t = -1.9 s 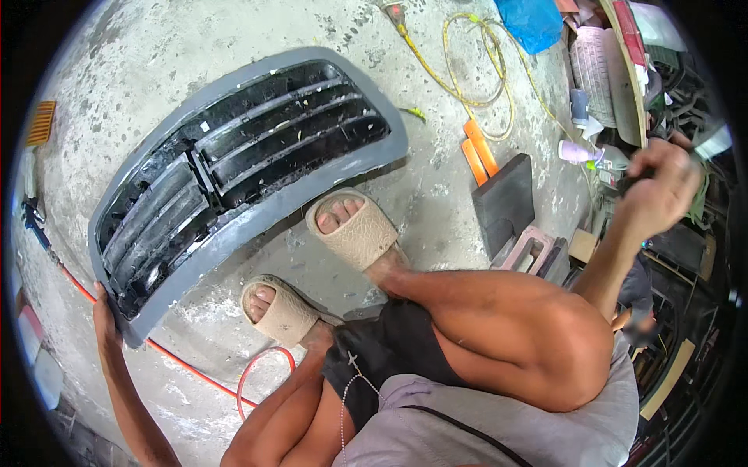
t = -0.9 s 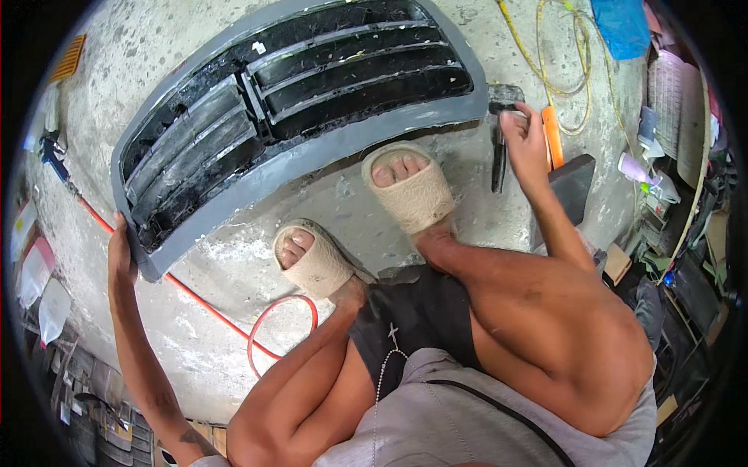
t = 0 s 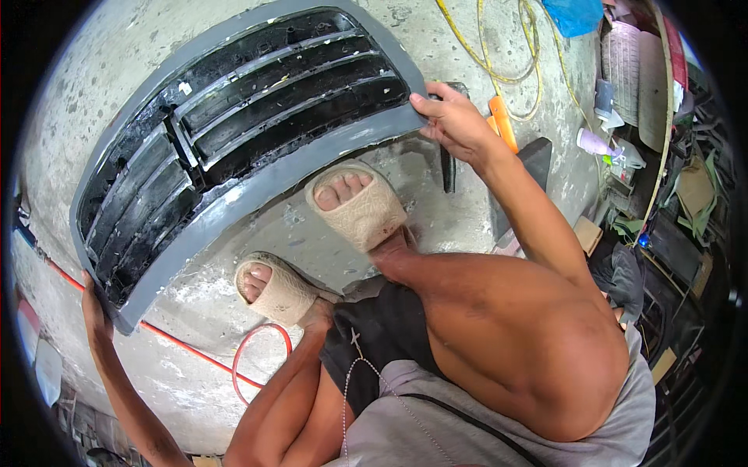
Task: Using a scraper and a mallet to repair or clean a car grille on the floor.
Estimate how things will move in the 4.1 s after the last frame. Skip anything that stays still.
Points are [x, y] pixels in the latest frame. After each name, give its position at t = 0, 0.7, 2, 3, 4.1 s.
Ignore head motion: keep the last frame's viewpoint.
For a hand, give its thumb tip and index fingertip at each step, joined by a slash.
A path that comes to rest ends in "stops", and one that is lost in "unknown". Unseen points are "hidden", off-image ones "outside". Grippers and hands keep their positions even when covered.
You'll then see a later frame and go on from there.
black car grille in gray fiberglass mold: [228, 140] [208, 117] [195, 132] [218, 122] [201, 130]
rubber mallet with black grip: [449, 131] [449, 131] [328, 103] [353, 204] [152, 61]
left hand: [85, 269]/[104, 260] [112, 306]/[129, 283] [94, 280]/[115, 268] [115, 268]/[134, 258] [97, 236]/[120, 242]
right hand: [413, 95]/[413, 88] outside [351, 172]/[353, 167] [387, 224]/[385, 213] [180, 99]/[201, 90]

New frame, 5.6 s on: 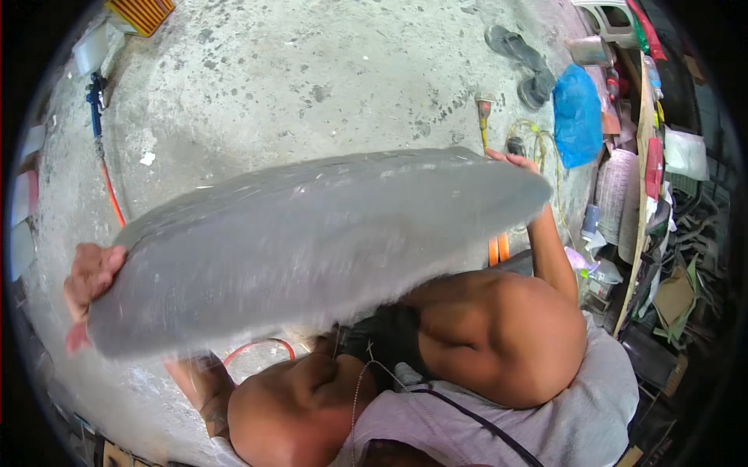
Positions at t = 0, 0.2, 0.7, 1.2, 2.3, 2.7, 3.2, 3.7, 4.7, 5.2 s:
black car grille in gray fiberglass mold: [321, 245] [314, 195] [273, 121] [251, 134] [260, 120] [248, 122] [245, 135] [263, 138] [255, 129] [224, 145]
rubber mallet with black grip: [515, 149] [515, 149] [515, 149] [502, 166] [641, 192] [684, 173] [522, 74] [453, 67] [487, 75] [121, 116]
left hand: [64, 339]/[96, 303] [51, 331]/[65, 276] [74, 225]/[87, 191] [55, 250]/[64, 209] [47, 201]/[92, 149] [70, 173]/[100, 138] [77, 184]/[97, 141] [91, 183]/[92, 150] [98, 160]/[105, 128] [105, 136]/[122, 102]
right hand: [512, 154]/[483, 153] [506, 119]/[482, 100] [426, 82]/[415, 68] [473, 178]/[486, 186] [578, 150]/[563, 151] [638, 126]/[600, 111] [482, 85]/[469, 100] [468, 88]/[460, 104] [467, 133]/[459, 151] [327, 160]/[354, 166]

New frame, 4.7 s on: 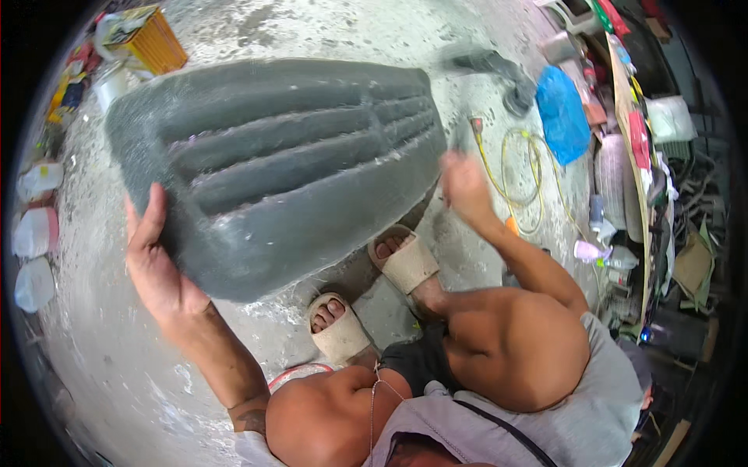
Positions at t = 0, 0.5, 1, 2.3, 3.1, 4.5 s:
black car grille in gray fiberglass mold: [286, 169] [270, 179] [273, 166] [291, 162] [357, 243] [370, 220]
rubber mallet with black grip: [462, 99] [245, 123] [432, 51] [450, 157] [497, 186] [497, 186]
left hand: [149, 194]/[146, 170] [160, 171]/[168, 145] [155, 160]/[177, 134] [140, 176]/[159, 151] [177, 303]/[188, 285] [392, 180]/[381, 175]
right hand: [457, 151]/[453, 168] [360, 180]/[377, 185] [468, 152]/[456, 139] [455, 175]/[454, 191] [473, 218]/[463, 210] [460, 225]/[459, 222]

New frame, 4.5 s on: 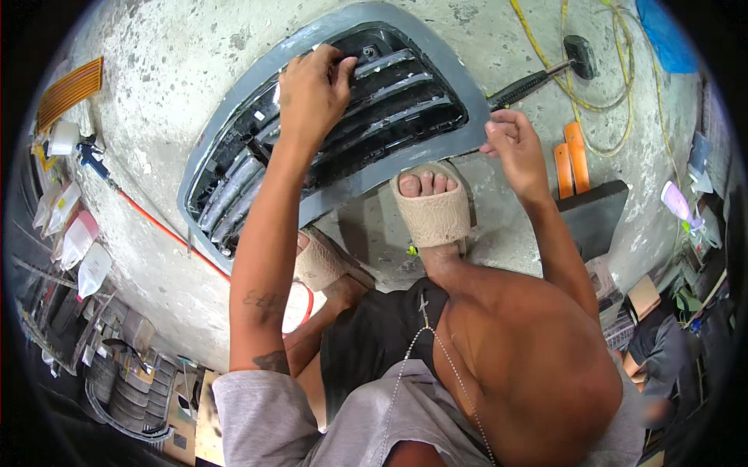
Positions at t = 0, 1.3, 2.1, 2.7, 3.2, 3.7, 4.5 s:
black car grille in gray fiberglass mold: [327, 128] [340, 139] [290, 96] [288, 140] [322, 141] [327, 137] [343, 134]
flat metal scraper blade: [477, 151] [486, 105] [475, 94] [468, 87] [502, 54] [498, 52] [512, 115]
right hand: [488, 125]/[492, 116] [473, 111]/[483, 99] [387, 26]/[408, 41] [473, 94]/[479, 85] [499, 59]/[480, 70] [469, 83]/[474, 67] [514, 133]/[509, 126]

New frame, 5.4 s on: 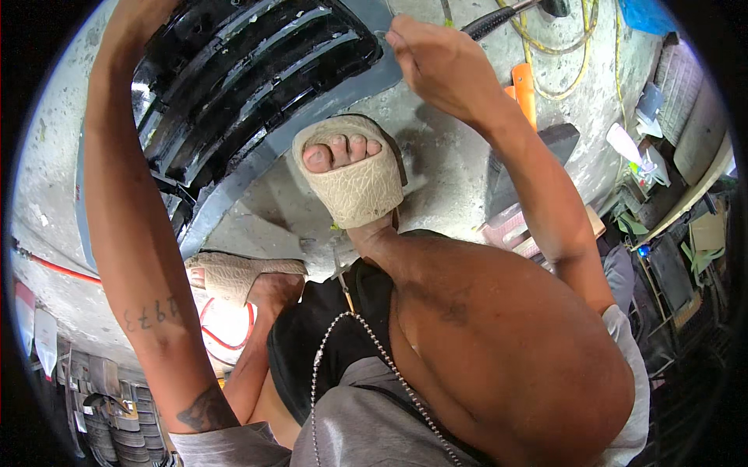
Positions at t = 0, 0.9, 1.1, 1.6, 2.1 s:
black car grille in gray fiberglass mold: [240, 99] [223, 114] [218, 110] [233, 110] [234, 110]
flat metal scraper blade: [386, 39] [392, 29] [383, 21] [381, 40] [371, 40]
right hand: [390, 40]/[401, 41] [407, 37]/[414, 41] [394, 32]/[402, 44] [383, 41]/[381, 59] [374, 45]/[361, 63]

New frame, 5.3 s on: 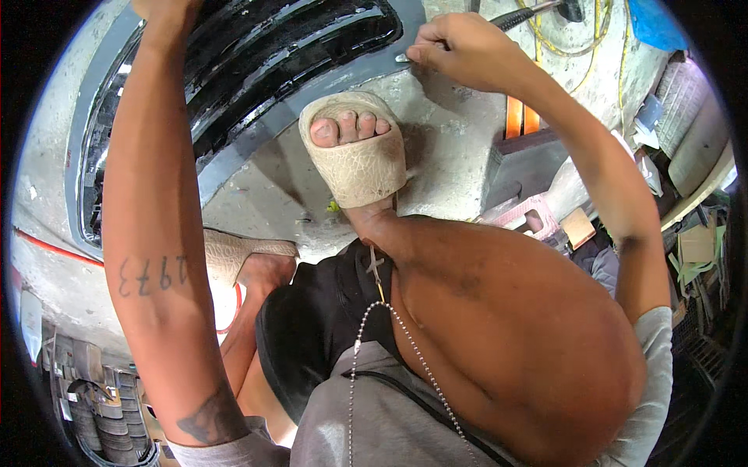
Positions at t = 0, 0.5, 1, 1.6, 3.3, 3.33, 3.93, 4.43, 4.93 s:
black car grille in gray fiberglass mold: hidden [233, 76] [232, 71] [227, 74] [223, 73] [223, 74] [230, 66] [224, 80] [209, 90]
flat metal scraper blade: [407, 57] [398, 47] [416, 113] outside outside outside outside outside outside
right hand: [415, 56]/[427, 51] [406, 59]/[403, 51] [414, 109]/[413, 103] outside outside outside outside [509, 14]/[525, 25] [683, 148]/[662, 88]

